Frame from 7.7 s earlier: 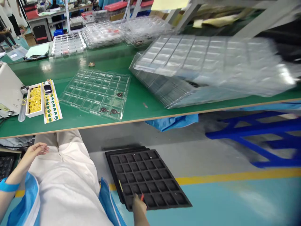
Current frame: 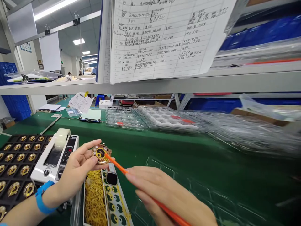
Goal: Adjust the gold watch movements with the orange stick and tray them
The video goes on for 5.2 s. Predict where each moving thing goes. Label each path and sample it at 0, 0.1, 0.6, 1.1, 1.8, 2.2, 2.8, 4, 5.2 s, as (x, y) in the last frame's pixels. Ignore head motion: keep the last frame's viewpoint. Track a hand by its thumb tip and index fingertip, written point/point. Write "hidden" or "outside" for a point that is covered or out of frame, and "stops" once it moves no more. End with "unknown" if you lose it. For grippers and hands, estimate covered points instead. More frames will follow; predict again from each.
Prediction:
orange stick: (150, 197) (156, 196) (144, 196) (246, 219) (139, 190) (149, 189) (97, 178) outside outside
gold watch case: (101, 154) (104, 157) (106, 156) (114, 166) (113, 170) (115, 167) (89, 147) (101, 149) (111, 161)
left hand: (102, 155)/(103, 140) (103, 157)/(106, 142) (107, 153)/(108, 143) (128, 169)/(121, 165) (115, 177)/(121, 157) (115, 175)/(120, 157) (92, 153)/(92, 136) (108, 160)/(103, 139) (119, 172)/(112, 150)
right hand: (135, 185)/(118, 179) (137, 181)/(124, 177) (132, 187)/(113, 176) (196, 185)/(163, 178) (123, 167)/(118, 167) (127, 173)/(129, 186) (104, 178)/(99, 178) outside outside

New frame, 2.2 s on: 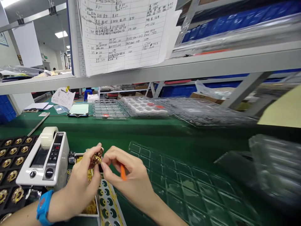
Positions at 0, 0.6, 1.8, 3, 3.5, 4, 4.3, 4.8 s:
orange stick: (123, 171) (86, 170) (242, 219) (240, 223) (247, 214) (168, 189) (118, 185) (119, 188)
gold watch case: (97, 157) (69, 142) (83, 143) (93, 152) (94, 155) (96, 158) (98, 160) (92, 157)
small dark round watch component: hidden hidden hidden hidden hidden (155, 182) (100, 161) (93, 157)
left hand: (97, 164)/(101, 147) (73, 148)/(71, 132) (89, 152)/(84, 133) (99, 162)/(94, 142) unknown
right hand: (106, 161)/(107, 172) (92, 169)/(87, 170) (242, 224)/(245, 219) (235, 225)/(234, 216) (240, 215)/(242, 208) (164, 178)/(160, 179) (111, 166)/(105, 167) (110, 168)/(96, 170)

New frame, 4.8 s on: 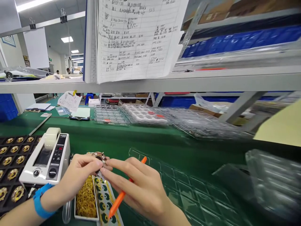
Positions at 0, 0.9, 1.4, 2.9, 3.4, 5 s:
orange stick: (126, 190) (138, 161) (132, 165) (131, 187) (126, 190) (131, 186)
gold watch case: (99, 159) (107, 159) (105, 161) (105, 164) (102, 168) (98, 163)
small dark round watch component: (100, 159) (107, 160) (105, 161) hidden hidden hidden
left hand: (108, 160)/(108, 175) (104, 167)/(109, 146) (106, 167)/(111, 152) (114, 161)/(104, 159) (106, 166)/(106, 160) (109, 165)/(104, 167)
right hand: (117, 170)/(103, 171) (111, 156)/(113, 166) (111, 158)/(112, 166) (114, 162)/(109, 161) (109, 167)/(105, 166) (106, 163)/(113, 178)

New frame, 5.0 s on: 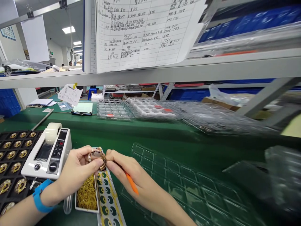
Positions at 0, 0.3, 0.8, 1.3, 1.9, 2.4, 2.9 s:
orange stick: (131, 182) (132, 164) (160, 168) (147, 169) (130, 172) (127, 174) (124, 173)
gold watch case: (98, 158) (99, 157) (124, 143) (118, 156) (105, 182) (104, 184) (102, 183)
left hand: (109, 161)/(104, 162) (94, 155)/(104, 154) (84, 196)/(86, 192) (42, 189)/(42, 199) (97, 183)/(91, 204) (97, 178)/(94, 199) (95, 177)/(94, 196)
right hand: (106, 159)/(112, 173) (103, 153)/(110, 173) (127, 150)/(129, 148) unknown

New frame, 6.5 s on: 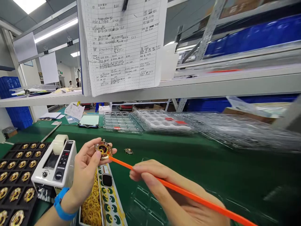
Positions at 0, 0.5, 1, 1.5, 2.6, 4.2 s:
orange stick: (181, 191) (133, 187) (149, 186) (163, 185) (140, 187) outside
gold watch case: (103, 150) (103, 153) (108, 156) (106, 157) (114, 167) hidden
left hand: (101, 149)/(102, 140) (101, 149)/(103, 141) (110, 156)/(109, 143) (113, 159)/(110, 149) (114, 174)/(121, 155) unknown
right hand: (139, 168)/(129, 176) (128, 182)/(111, 182) (128, 169)/(118, 167) (144, 173)/(130, 168) (122, 162)/(119, 165) outside

